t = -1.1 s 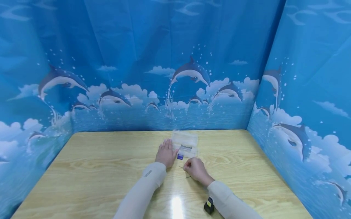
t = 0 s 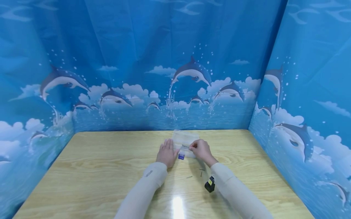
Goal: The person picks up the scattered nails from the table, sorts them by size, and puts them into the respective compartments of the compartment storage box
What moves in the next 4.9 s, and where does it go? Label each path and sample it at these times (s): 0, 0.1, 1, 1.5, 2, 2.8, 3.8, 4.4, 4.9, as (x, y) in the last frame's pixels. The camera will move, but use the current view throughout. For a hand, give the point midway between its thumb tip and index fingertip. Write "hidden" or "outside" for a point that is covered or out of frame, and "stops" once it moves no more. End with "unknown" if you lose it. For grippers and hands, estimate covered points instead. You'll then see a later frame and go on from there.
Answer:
right hand: (189, 149) (189, 149) (190, 151) (190, 151) (190, 151) (190, 163) (190, 177) stops

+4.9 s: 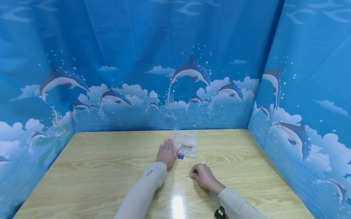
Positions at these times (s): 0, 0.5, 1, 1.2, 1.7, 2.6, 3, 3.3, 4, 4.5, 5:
small metal nail: (189, 176) (189, 166) (189, 156) (190, 152) (190, 149) (190, 149) hidden hidden hidden hidden hidden
right hand: (190, 177) (189, 168) (190, 156) (191, 152) (191, 150) (190, 150) (190, 150) (190, 150) (193, 152) (200, 163) (203, 170)

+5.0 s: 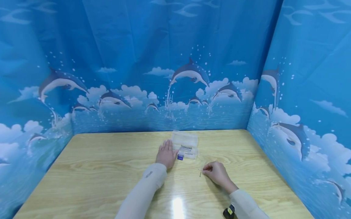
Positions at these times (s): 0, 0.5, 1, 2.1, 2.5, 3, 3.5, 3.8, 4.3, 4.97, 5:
small metal nail: (201, 170) (201, 170) (201, 171) (198, 159) (193, 152) (191, 151) (191, 151) hidden hidden hidden hidden
right hand: (202, 171) (203, 171) (203, 171) (199, 159) (194, 153) (193, 152) (193, 153) (193, 153) (195, 154) (200, 168) (200, 169)

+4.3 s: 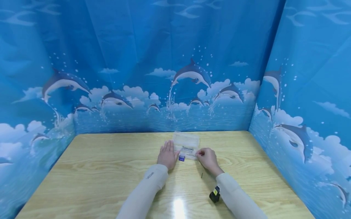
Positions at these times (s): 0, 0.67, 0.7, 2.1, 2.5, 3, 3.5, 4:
small dark metal nail: (202, 176) (202, 176) (202, 176) (201, 175) (201, 176) (201, 174) (199, 161) hidden
right hand: (196, 155) (201, 169) (201, 170) (202, 174) (202, 174) (202, 173) (200, 161) unknown

